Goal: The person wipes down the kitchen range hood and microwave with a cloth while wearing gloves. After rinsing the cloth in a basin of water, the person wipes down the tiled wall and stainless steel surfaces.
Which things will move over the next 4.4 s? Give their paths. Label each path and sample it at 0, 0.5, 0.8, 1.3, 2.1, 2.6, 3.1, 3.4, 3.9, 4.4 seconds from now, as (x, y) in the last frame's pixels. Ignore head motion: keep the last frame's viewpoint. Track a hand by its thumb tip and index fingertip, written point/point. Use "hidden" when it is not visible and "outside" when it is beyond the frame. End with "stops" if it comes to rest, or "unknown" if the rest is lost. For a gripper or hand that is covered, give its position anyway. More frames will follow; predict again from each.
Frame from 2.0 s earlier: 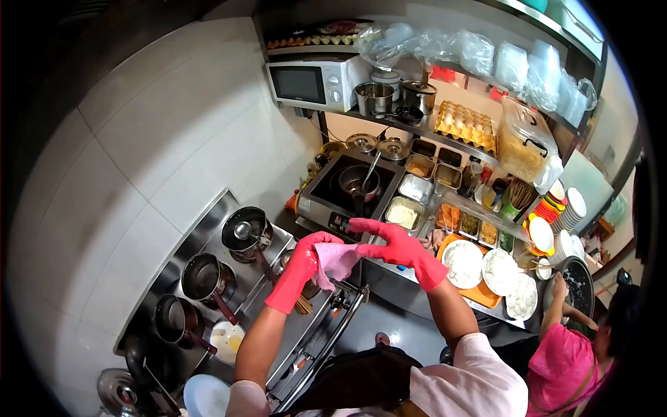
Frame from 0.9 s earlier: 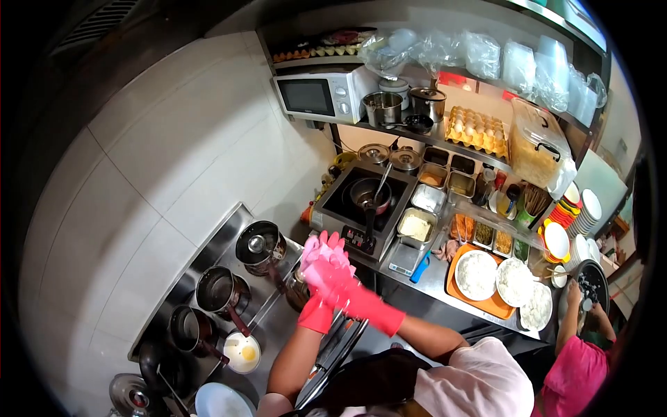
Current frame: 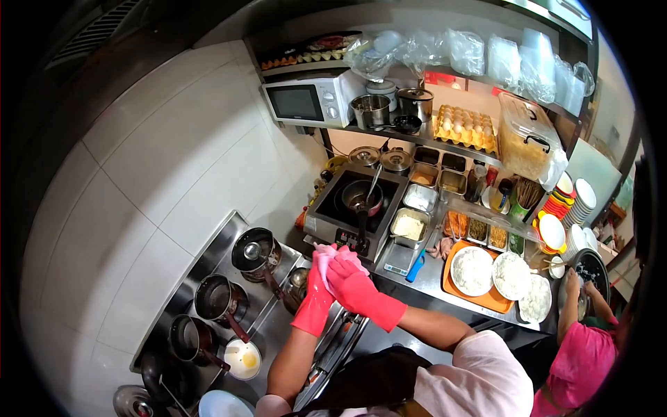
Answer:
pink cleaning cloth: (331, 263) (341, 289) (367, 212) outside outside outside hidden hidden hidden hidden
left hand: (323, 245)/(342, 241) (303, 241)/(338, 213) (305, 272)/(332, 256) (247, 357)/(259, 335) (282, 332)/(295, 308) (286, 325)/(299, 303) (284, 331)/(297, 308) (276, 353)/(285, 329) (265, 393)/(273, 372) (270, 395)/(279, 374)
right hand: (332, 292)/(321, 266) (353, 257)/(330, 254) (399, 197)/(367, 191) outside outside outside unknown

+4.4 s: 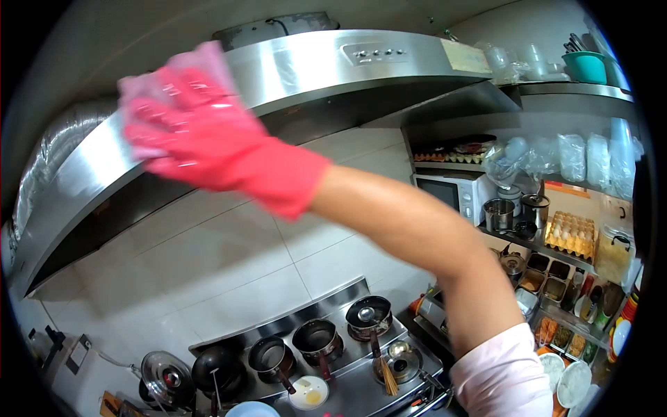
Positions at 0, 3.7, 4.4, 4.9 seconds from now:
pink cleaning cloth: (172, 94) (28, 264) hidden hidden
right hand: (158, 167)/(136, 133) (28, 278)/(24, 271) unknown

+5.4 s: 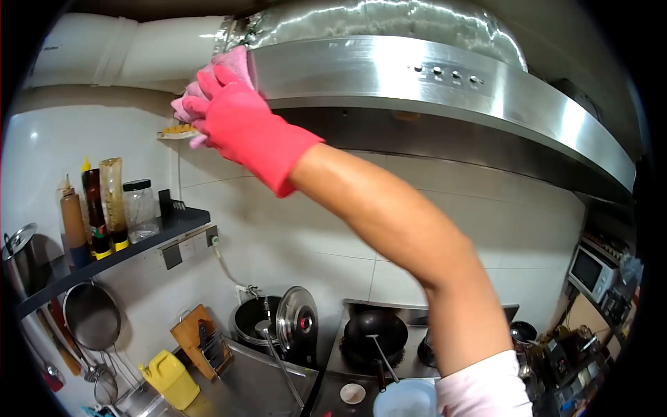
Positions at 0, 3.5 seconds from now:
pink cleaning cloth: (216, 89) (363, 91)
left hand: outside/(334, 414) outside
right hand: (213, 140)/(196, 122) (345, 125)/(314, 103)

